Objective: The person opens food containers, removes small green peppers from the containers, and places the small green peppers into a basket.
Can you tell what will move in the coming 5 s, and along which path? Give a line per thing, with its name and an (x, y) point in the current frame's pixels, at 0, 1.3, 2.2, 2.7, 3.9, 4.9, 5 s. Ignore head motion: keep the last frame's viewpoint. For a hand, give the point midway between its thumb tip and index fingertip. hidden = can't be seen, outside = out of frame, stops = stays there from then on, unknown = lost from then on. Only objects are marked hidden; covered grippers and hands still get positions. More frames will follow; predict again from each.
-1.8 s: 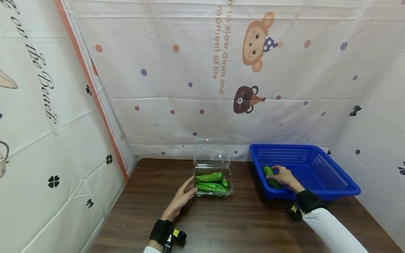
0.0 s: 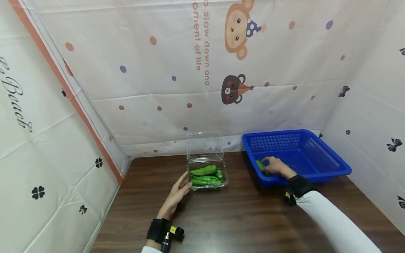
right hand: (265, 168) (237, 134) (225, 136) (219, 138) (208, 158) (209, 166) (209, 167)

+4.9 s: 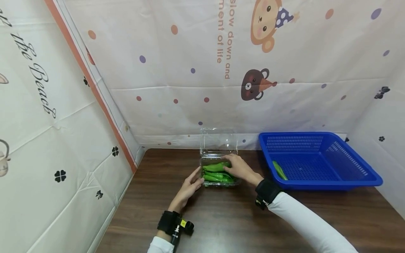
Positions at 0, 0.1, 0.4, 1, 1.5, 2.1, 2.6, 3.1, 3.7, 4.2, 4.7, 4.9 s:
thick green pepper: (216, 167) (216, 167) (216, 167) (215, 168) (215, 167) (215, 167) (217, 162) (218, 158) (220, 156) (222, 154) (225, 149) (227, 149)
right hand: (223, 164) (223, 165) (222, 167) (221, 170) (222, 170) (222, 168) (224, 165) (225, 161) (226, 159) (228, 157) (232, 153) (233, 152)

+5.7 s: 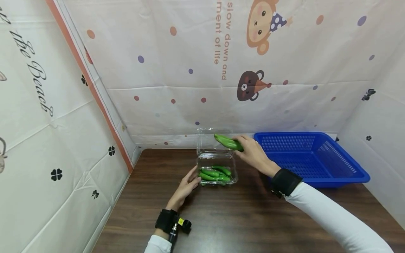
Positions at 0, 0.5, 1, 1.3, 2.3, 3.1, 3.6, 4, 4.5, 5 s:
thick green pepper: (229, 143) (234, 138) (239, 137) (244, 137) (255, 128) (266, 125) (271, 126) (274, 127) (277, 132) (278, 134)
right hand: (235, 146) (240, 143) (246, 141) (250, 141) (261, 133) (272, 130) (276, 130) (279, 133) (282, 137) (283, 140)

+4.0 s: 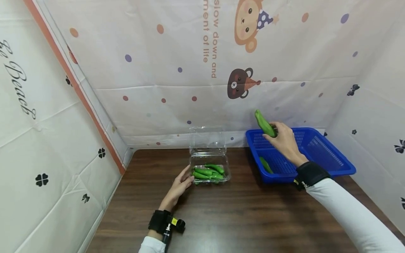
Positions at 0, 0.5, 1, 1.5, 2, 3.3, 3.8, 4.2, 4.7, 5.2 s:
thick green pepper: (265, 124) (267, 128) (268, 131) (269, 134) (272, 139) (271, 155) (271, 157) (270, 160) stops
right hand: (269, 130) (273, 134) (273, 137) (274, 140) (276, 146) (278, 162) (278, 164) stops

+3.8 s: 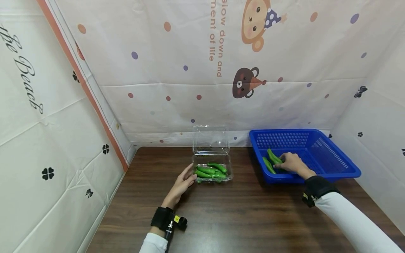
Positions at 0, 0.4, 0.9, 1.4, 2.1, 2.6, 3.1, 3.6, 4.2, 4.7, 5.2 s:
right hand: (281, 165) (281, 167) (282, 168) (282, 166) (284, 147) (263, 137) (248, 132) (234, 137) (219, 152) (210, 166) (210, 169)

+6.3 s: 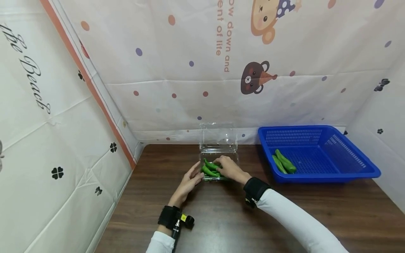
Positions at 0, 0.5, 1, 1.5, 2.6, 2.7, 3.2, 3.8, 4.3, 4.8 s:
slender curved green pepper: (212, 166) (214, 162) (217, 154) (224, 144) (235, 135) (235, 135) (237, 134) (243, 131) (248, 129) (256, 125)
right hand: (216, 167) (221, 165) (224, 157) (233, 148) (244, 140) (244, 140) (245, 139) (251, 135) (255, 133) (263, 130)

